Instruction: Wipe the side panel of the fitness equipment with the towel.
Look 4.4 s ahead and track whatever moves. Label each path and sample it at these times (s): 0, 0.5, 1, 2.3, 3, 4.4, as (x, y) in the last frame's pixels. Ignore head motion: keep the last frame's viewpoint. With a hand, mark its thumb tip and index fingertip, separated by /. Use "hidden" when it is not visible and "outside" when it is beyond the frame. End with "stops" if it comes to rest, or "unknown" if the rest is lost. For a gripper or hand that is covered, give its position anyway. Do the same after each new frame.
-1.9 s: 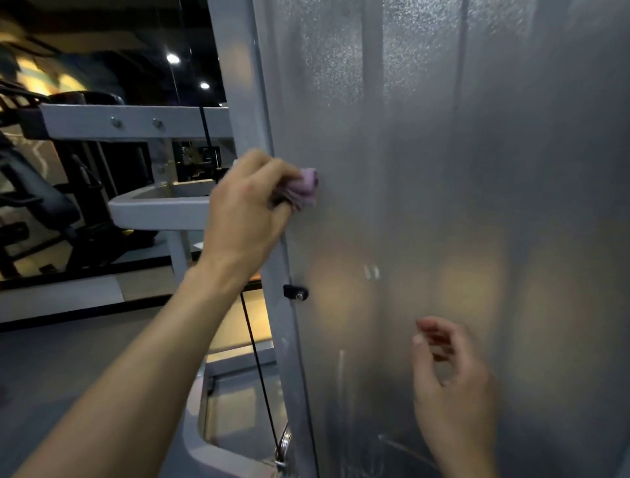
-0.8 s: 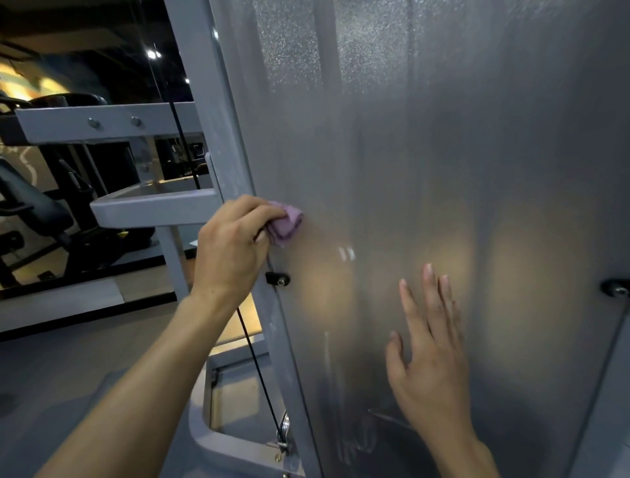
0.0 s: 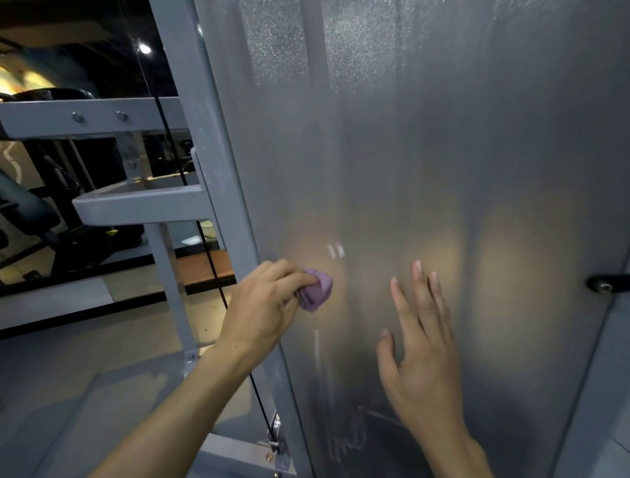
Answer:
small purple towel: (314, 291) (336, 304) (355, 306) (444, 202) (529, 317) (589, 302)
left hand: (294, 296)/(310, 283) (313, 303)/(336, 295) (335, 300)/(355, 293) (416, 199)/(435, 189) (506, 313)/(512, 309) (546, 295)/(570, 289)
right hand: (390, 333)/(398, 280) (393, 334)/(399, 282) (395, 336)/(401, 281) (474, 326)/(472, 309) (540, 332)/(528, 324) (559, 348)/(544, 345)

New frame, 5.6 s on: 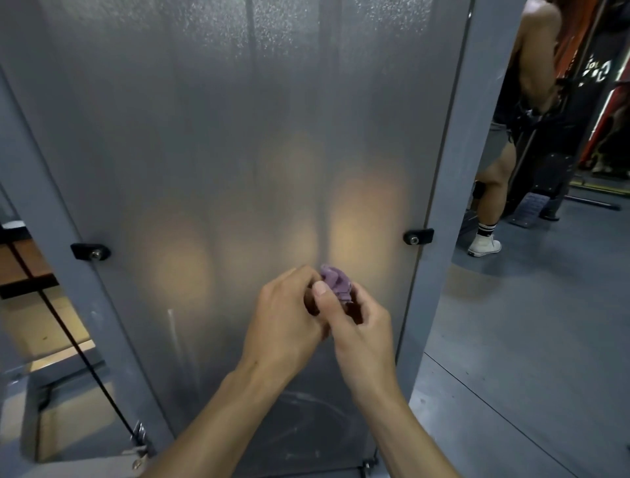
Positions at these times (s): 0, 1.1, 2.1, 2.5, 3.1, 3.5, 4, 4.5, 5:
small purple towel: (335, 285) (414, 275) (388, 257) (375, 251) (357, 249) (373, 242) (372, 225) (310, 253) (268, 291)
left hand: (331, 301)/(321, 303) (239, 350)/(250, 311) (229, 356)/(245, 318) (224, 356)/(242, 318) (216, 356)/(231, 315) (211, 355)/(223, 311) (209, 357)/(224, 314) (217, 367)/(226, 317) (228, 362)/(227, 302)
right hand: (319, 287)/(319, 274) (408, 281)/(412, 269) (381, 262)/(385, 245) (369, 256)/(374, 240) (355, 252)/(355, 235) (369, 244)/(369, 230) (377, 240)/(366, 222) (335, 266)/(314, 261) (293, 297)/(277, 301)

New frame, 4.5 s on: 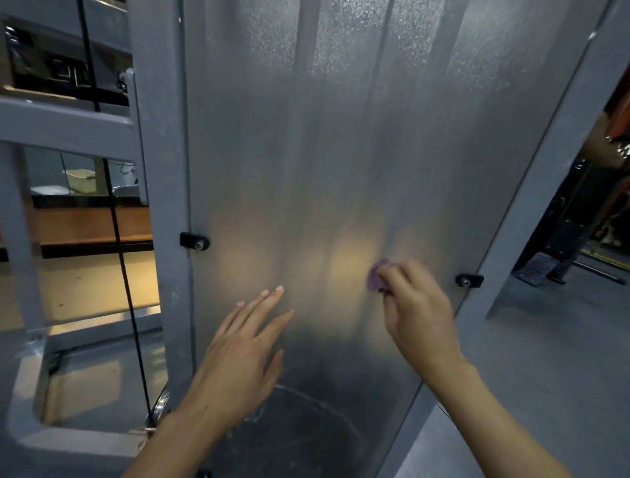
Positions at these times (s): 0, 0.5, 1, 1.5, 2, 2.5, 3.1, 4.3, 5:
small purple towel: (378, 277) (336, 303) (319, 300) (305, 283) (282, 260) (264, 244) (235, 293) (199, 265) (149, 232)
left hand: (275, 362)/(290, 319) (292, 359)/(299, 306) (290, 356)/(296, 304) (283, 354)/(290, 305) (280, 354)/(288, 307) (276, 356)/(285, 311) (275, 363)/(284, 314) (269, 359)/(278, 313) (266, 361)/(276, 317)
right hand: (396, 292)/(382, 285) (359, 312)/(342, 313) (339, 302)/(324, 306) (323, 284)/(310, 290) (296, 259)/(286, 268) (277, 244)/(270, 249) (252, 299)/(244, 301) (210, 254)/(212, 266) (157, 225)/(169, 231)

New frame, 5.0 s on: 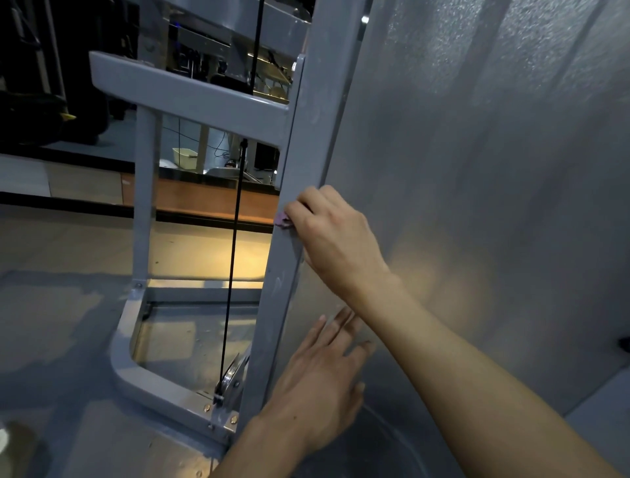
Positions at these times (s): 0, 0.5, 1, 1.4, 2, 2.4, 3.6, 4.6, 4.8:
small purple towel: (285, 219) (305, 229) (338, 316) (333, 329) (335, 325) (329, 321) (325, 259) (325, 287) (319, 293)
left hand: (366, 375)/(381, 330) (368, 372)/(383, 329) (324, 290)/(328, 284) (331, 320)/(335, 307) (335, 336)/(332, 325) (339, 317)/(335, 320) (319, 264)/(314, 258) (319, 292)/(320, 283) (313, 298)/(317, 292)
right hand: (297, 213)/(298, 220) (321, 226)/(315, 226) (347, 310)/(346, 301) (339, 322)/(338, 309) (355, 326)/(353, 330) (338, 339)/(338, 325) (418, 313)/(416, 302) (421, 338)/(432, 282) (419, 340)/(429, 285)

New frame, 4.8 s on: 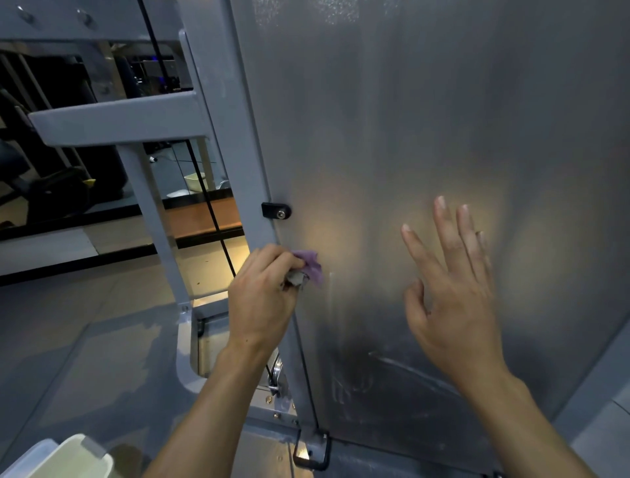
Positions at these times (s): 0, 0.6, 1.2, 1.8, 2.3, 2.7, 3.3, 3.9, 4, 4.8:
small purple towel: (304, 268) (302, 261) (304, 230) (323, 250) (341, 246) (347, 317) (360, 298) (369, 247) (383, 300) (401, 329)
left hand: (299, 275)/(301, 267) (295, 267)/(297, 260) (291, 245)/(293, 232) (310, 259)/(315, 247) (322, 249)/(331, 241) (332, 336)/(344, 319) (341, 308)/(354, 296) (352, 260)/(363, 247) (362, 310)/(381, 301) (385, 332)/(392, 330)
right hand: (421, 286)/(410, 224) (418, 289)/(410, 228) (416, 293)/(411, 229) (415, 295)/(410, 231) (418, 297)/(411, 233) (422, 298)/(412, 237) (423, 302)/(411, 240) (463, 319)/(454, 274) (468, 314)/(457, 278) (481, 300)/(473, 276)

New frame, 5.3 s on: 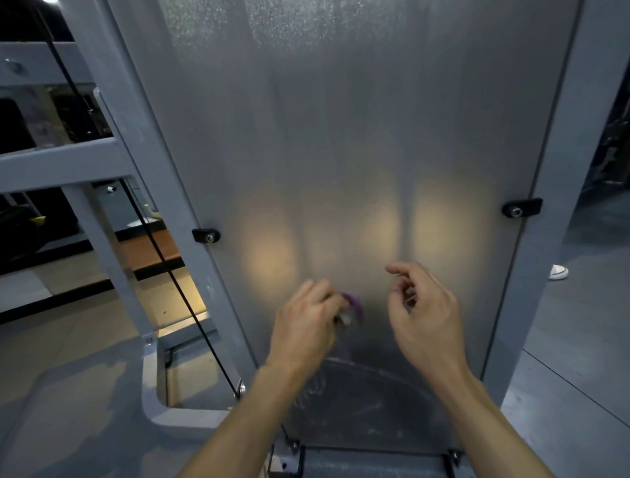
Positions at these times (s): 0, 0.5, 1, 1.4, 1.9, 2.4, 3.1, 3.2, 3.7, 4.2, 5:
small purple towel: (349, 309) (359, 248) (375, 218) (385, 333) (413, 284) (437, 219) (463, 227) (456, 270) (478, 212) (465, 317) (511, 254)
left hand: (336, 313)/(343, 312) (345, 249)/(350, 250) (355, 221)/(360, 221) (373, 343)/(379, 339) (394, 286)/(404, 286) (407, 217)/(415, 217) (434, 228)/(442, 230) (437, 272)/(443, 274) (444, 211)/(453, 213) (443, 326)/(455, 321) (488, 253)/(490, 256)
right hand: (397, 290)/(388, 271) (406, 285)/(397, 268) (424, 283)/(416, 264) (436, 283)/(429, 264) (450, 280)/(440, 262) (472, 274)/(461, 258) (488, 275)/(478, 262) (493, 275)/(482, 262) (511, 277)/(496, 263) (518, 278)/(502, 264) (551, 277)/(535, 267)

